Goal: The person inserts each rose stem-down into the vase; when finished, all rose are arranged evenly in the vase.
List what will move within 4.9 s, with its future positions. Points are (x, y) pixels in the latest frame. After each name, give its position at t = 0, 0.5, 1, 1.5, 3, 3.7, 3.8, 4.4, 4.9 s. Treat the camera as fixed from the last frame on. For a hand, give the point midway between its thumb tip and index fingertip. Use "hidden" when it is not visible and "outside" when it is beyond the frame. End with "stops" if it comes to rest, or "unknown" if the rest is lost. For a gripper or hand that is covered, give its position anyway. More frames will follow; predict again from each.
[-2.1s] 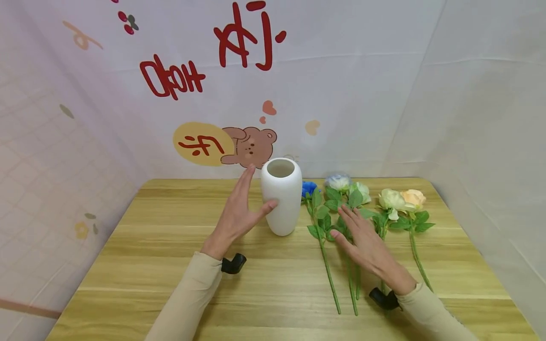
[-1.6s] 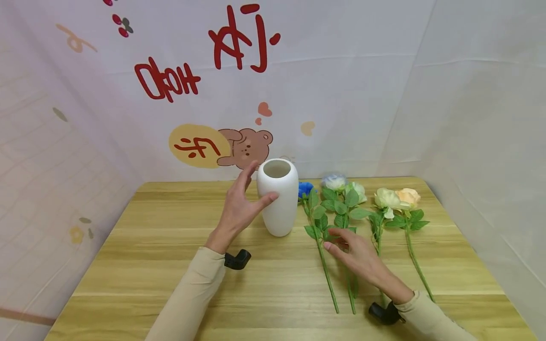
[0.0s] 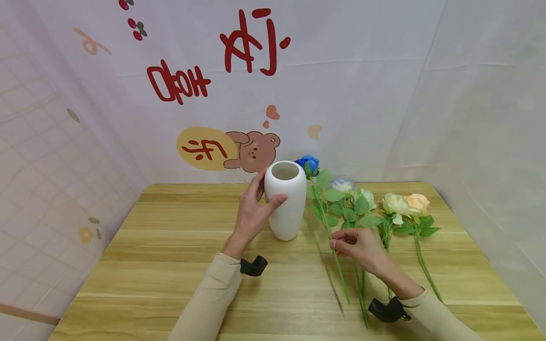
deep blue rose: (327, 225) (326, 185) (318, 151) (312, 114) (292, 91) (281, 124) (280, 123) (279, 143) (273, 165)
right hand: (332, 243) (336, 218) (328, 190) (317, 160) (288, 140) (287, 162) (288, 163) (290, 172) (301, 176)

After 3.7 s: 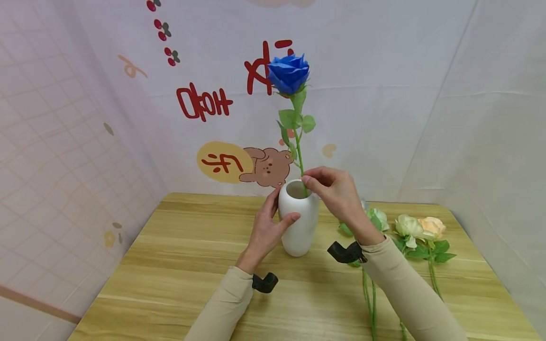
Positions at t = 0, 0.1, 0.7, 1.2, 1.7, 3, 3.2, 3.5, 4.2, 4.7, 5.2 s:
deep blue rose: (298, 142) (297, 142) (295, 160) (289, 180) stops
light green rose: (372, 270) (372, 270) (372, 270) (372, 270) (372, 270) (372, 270) (373, 243) (371, 244) (380, 229) (393, 207) (390, 176)
right hand: (303, 178) (304, 179) (305, 188) (315, 192) (344, 213) (371, 262) (368, 261) (367, 263) (373, 245) (378, 214) (378, 183)

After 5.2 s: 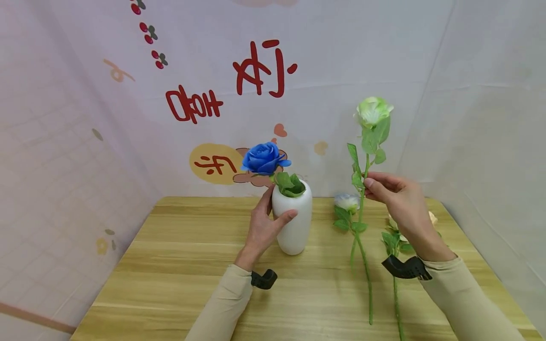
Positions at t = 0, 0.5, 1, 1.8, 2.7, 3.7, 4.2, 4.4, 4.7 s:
light green rose: (366, 172) (363, 137) (351, 103) (323, 94) (307, 139) (301, 160) (297, 166) (298, 170) (298, 172)
right hand: (367, 179) (361, 146) (348, 113) (321, 98) (306, 146) (300, 169) (300, 175) stops

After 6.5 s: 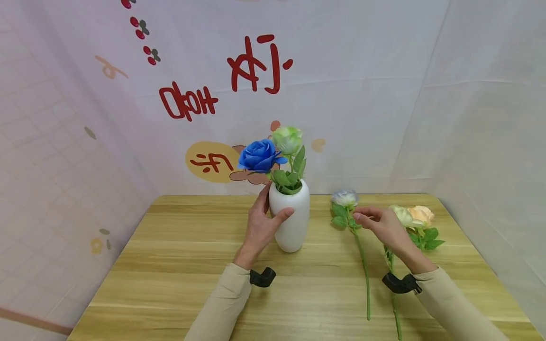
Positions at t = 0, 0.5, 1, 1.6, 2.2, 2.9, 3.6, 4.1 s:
pale blue and white rose: (360, 245) (360, 245) (360, 246) (360, 242) (364, 197) (388, 122) (369, 104) (340, 122)
right hand: (356, 214) (363, 237) (359, 247) (361, 241) (364, 205) (385, 128) (366, 111) (337, 129)

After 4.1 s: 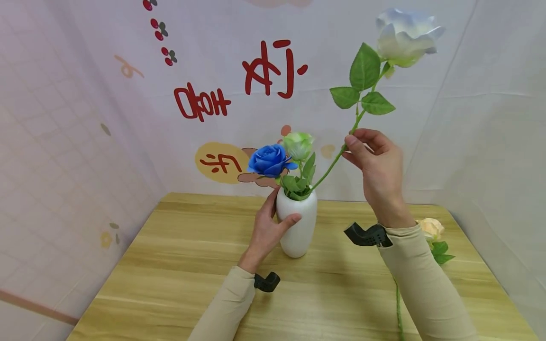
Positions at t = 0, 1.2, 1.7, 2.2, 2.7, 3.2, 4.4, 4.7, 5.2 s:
pale blue and white rose: (354, 130) (329, 156) (322, 167) (319, 174) (318, 181) stops
cream yellow rose: (398, 287) (398, 287) (398, 287) (398, 287) (398, 287) (398, 287) (398, 287) (398, 287) (399, 272)
right hand: (350, 136) (322, 167) (315, 178) (312, 187) (315, 190) (328, 199) (407, 251) (410, 271) (401, 285)

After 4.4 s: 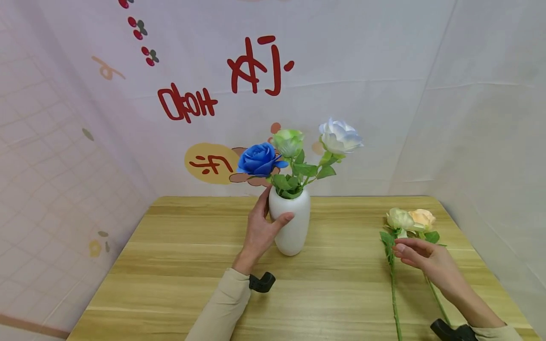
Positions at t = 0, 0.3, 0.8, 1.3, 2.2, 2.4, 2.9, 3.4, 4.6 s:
cream yellow rose: (392, 265) (392, 265) (393, 269) (393, 273) (388, 274) (385, 272) (385, 248) (402, 209) (374, 140)
right hand: (400, 245) (403, 263) (396, 278) (395, 279) (391, 278) (387, 276) (383, 252) (388, 219) (354, 158)

